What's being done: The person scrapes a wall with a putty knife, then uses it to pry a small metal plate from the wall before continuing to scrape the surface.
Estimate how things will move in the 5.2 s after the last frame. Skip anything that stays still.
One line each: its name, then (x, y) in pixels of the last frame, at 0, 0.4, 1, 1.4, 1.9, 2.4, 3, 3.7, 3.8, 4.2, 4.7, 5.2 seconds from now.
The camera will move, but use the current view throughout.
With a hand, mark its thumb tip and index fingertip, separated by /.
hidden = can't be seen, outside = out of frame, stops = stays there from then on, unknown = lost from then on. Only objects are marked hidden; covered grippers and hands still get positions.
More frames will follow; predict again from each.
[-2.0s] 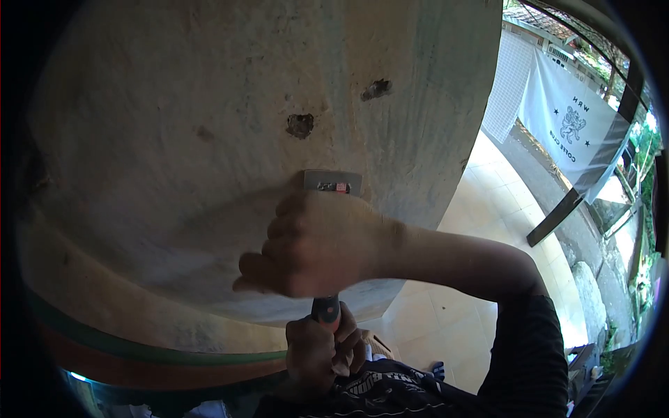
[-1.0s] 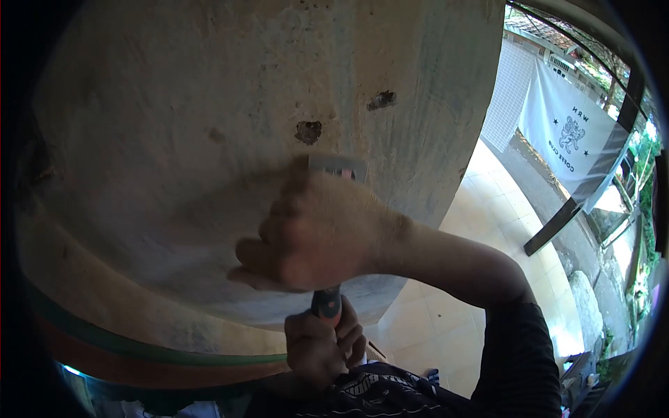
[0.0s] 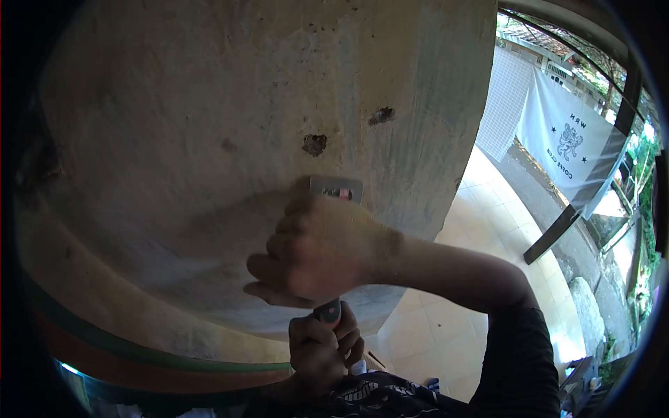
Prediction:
putty knife with orange and black handle: (337, 191) (337, 168) (332, 182) (336, 163) (337, 171) (329, 184) (331, 150) (337, 178) (323, 160) (316, 133) (299, 142) (290, 116)
left hand: (331, 344)/(328, 343) (331, 335)/(324, 341) (330, 342)/(323, 348) (334, 350)/(328, 347) (338, 346)/(330, 353) (339, 339)/(334, 352) (332, 335)/(322, 345) (326, 340)/(321, 352) (323, 336)/(318, 347) (322, 342)/(313, 346) (280, 333)/(275, 343) (254, 344)/(245, 344)
right hand: (258, 281)/(293, 262) (262, 264)/(285, 244) (256, 273)/(280, 247) (256, 274)/(285, 244) (259, 274)/(298, 251) (259, 281)/(300, 256) (249, 270)/(289, 245) (243, 281)/(290, 255) (243, 273)/(288, 246) (242, 269)/(280, 240) (214, 269)/(256, 238) (182, 254)/(232, 224)

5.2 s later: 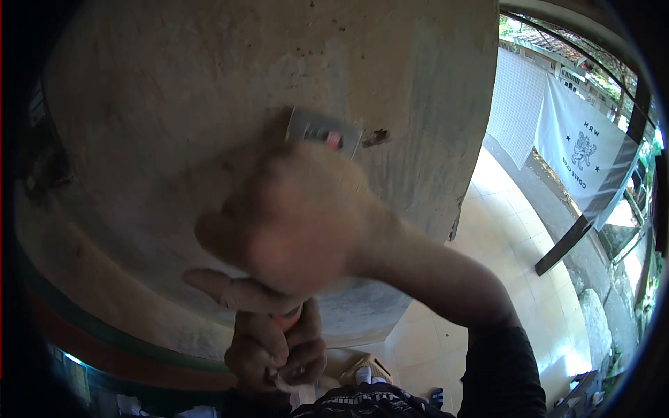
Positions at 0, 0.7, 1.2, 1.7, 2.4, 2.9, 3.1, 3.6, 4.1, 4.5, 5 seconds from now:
putty knife with orange and black handle: (324, 134) (306, 139) (313, 81) (307, 129) (356, 64) (365, 94) (396, 47) (408, 77) (468, 5) (448, 48) outside
left hand: (281, 351)/(271, 351) (246, 347)/(233, 348) (226, 343)/(214, 336) (258, 358)/(250, 364) (291, 367)/(268, 363) (299, 380)/(283, 379) (304, 392)/(287, 385) (323, 411)/(306, 412) (335, 417)/outside outside (359, 412)/(345, 415)
right hand: (216, 266)/(265, 237) (184, 252)/(237, 229) (157, 208)/(205, 182) (182, 270)/(227, 226) (202, 237)/(255, 196) (218, 255)/(274, 209) (211, 225)/(274, 176) (226, 275)/(289, 208) (211, 227)/(302, 159) (218, 279)/(298, 193) (240, 158)/(335, 108)

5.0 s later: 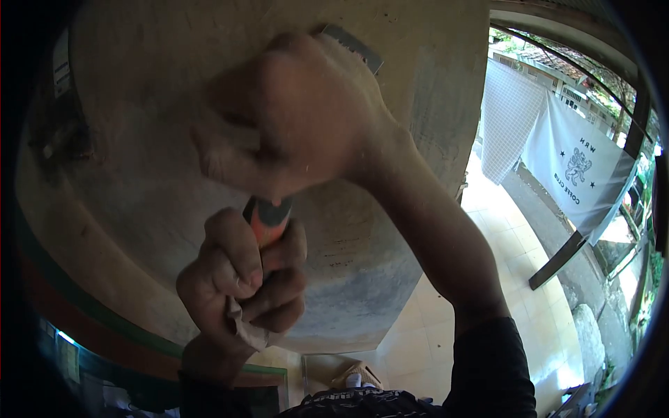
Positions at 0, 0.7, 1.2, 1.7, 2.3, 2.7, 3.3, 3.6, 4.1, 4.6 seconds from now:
putty knife with orange and black handle: (352, 48) (353, 76) (376, 54) (330, 78) (335, 75) (346, 65) (384, 159) (356, 350) (344, 345) (387, 304)
left hand: (256, 290)/(244, 280) (255, 307)/(251, 296) (254, 294)/(246, 286) (226, 299)/(219, 292) (223, 291)/(214, 278) (223, 298)/(214, 287) (280, 340)/(277, 333) (323, 373)/(331, 374) (333, 371)/(334, 371) (354, 366)/(355, 368)
right hand: (219, 155)/(265, 135) (217, 179)/(266, 155) (221, 161)/(266, 136) (198, 171)/(243, 148) (202, 162)/(253, 142) (213, 163)/(260, 138) (273, 238)/(310, 223) (365, 341)/(370, 343) (348, 327)/(352, 323) (364, 344)/(356, 329)

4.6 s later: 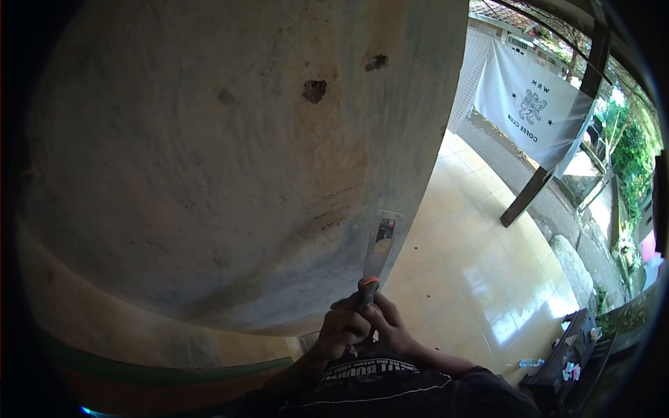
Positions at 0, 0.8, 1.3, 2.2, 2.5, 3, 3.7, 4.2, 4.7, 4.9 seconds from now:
putty knife with orange and black handle: (377, 258) (386, 221) (378, 158) (369, 126) (371, 136) (363, 136) (359, 137) (354, 109) (350, 123) (349, 100)
left hand: (363, 331)/(365, 334) (429, 297)/(438, 285) (420, 234)/(405, 225) (420, 196)/(397, 192) (419, 201)/(396, 198) (409, 195)/(390, 192) (401, 192)/(385, 189) (394, 183)/(378, 179) (393, 180)/(377, 178) (395, 175)/(379, 171)
right hand: (366, 306)/(352, 292) (396, 295)/(394, 275) (405, 272)/(389, 240) (410, 234)/(385, 234) (403, 245)/(387, 225) (396, 233)/(378, 229) (386, 233)/(375, 230) (380, 224)/(369, 217) (382, 220)/(369, 214) (382, 213)/(367, 206)

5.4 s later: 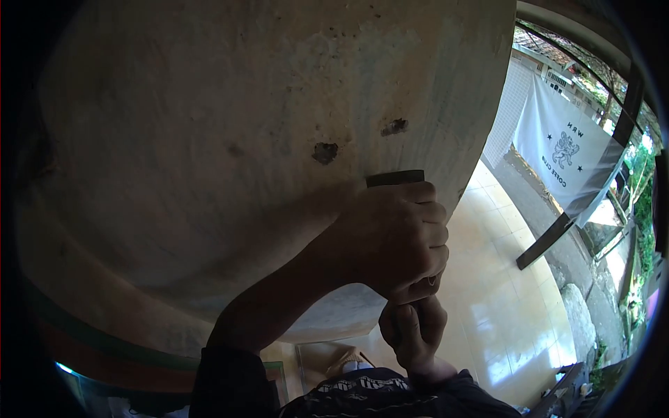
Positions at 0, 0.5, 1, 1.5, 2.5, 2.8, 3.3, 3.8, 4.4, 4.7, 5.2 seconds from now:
putty knife with orange and black handle: (395, 179) (400, 161) (398, 180) (400, 162) (397, 155) (398, 143) (395, 176) (402, 160) (396, 160) (409, 151) (411, 114)
left hand: (427, 264)/(415, 259) (437, 265)/(419, 254) (428, 265)/(418, 259) (435, 257)/(423, 251) (437, 267)/(415, 246) (437, 256)/(420, 241) (437, 271)/(418, 249) (431, 259)/(417, 247) (435, 254)/(421, 246) (440, 253)/(429, 242) (440, 237)/(431, 222)
right hand: (412, 303)/(394, 293) (414, 302)/(398, 288) (412, 302)/(397, 292) (412, 300)/(402, 296) (401, 299)/(393, 293) (405, 292)/(397, 284) (404, 298)/(396, 293) (406, 297)/(396, 289) (410, 297)/(394, 282) (417, 292)/(403, 276) (422, 275)/(408, 264)

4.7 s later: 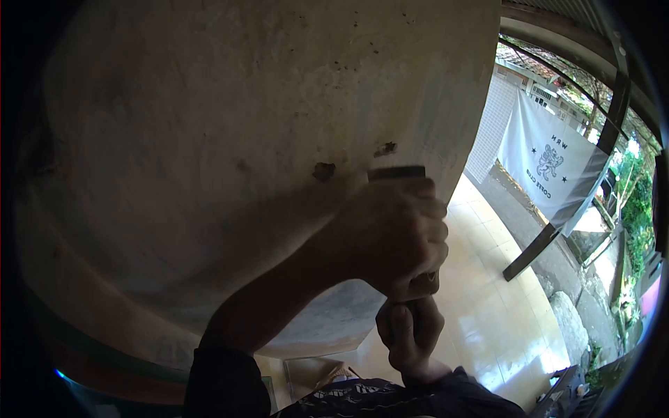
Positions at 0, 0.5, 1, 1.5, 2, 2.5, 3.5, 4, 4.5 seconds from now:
putty knife with orange and black handle: (397, 173) (400, 140) (402, 157) (390, 307) (326, 315) (326, 250) (363, 131) (361, 127) (347, 132)
left hand: (427, 265)/(416, 255) (426, 250)/(418, 237) (430, 254)/(418, 246) (355, 339)/(348, 346) (333, 369)/(327, 341) (326, 365)/(300, 327) (282, 346)/(294, 342) (263, 346)/(278, 342) (255, 339)/(264, 348)
right hand: (407, 300)/(393, 287) (411, 285)/(397, 276) (408, 289)/(394, 287) (384, 344)/(376, 328) (335, 357)/(328, 336) (276, 344)/(303, 332) (214, 225)/(286, 232) (215, 194)/(273, 223) (205, 172)/(260, 206)

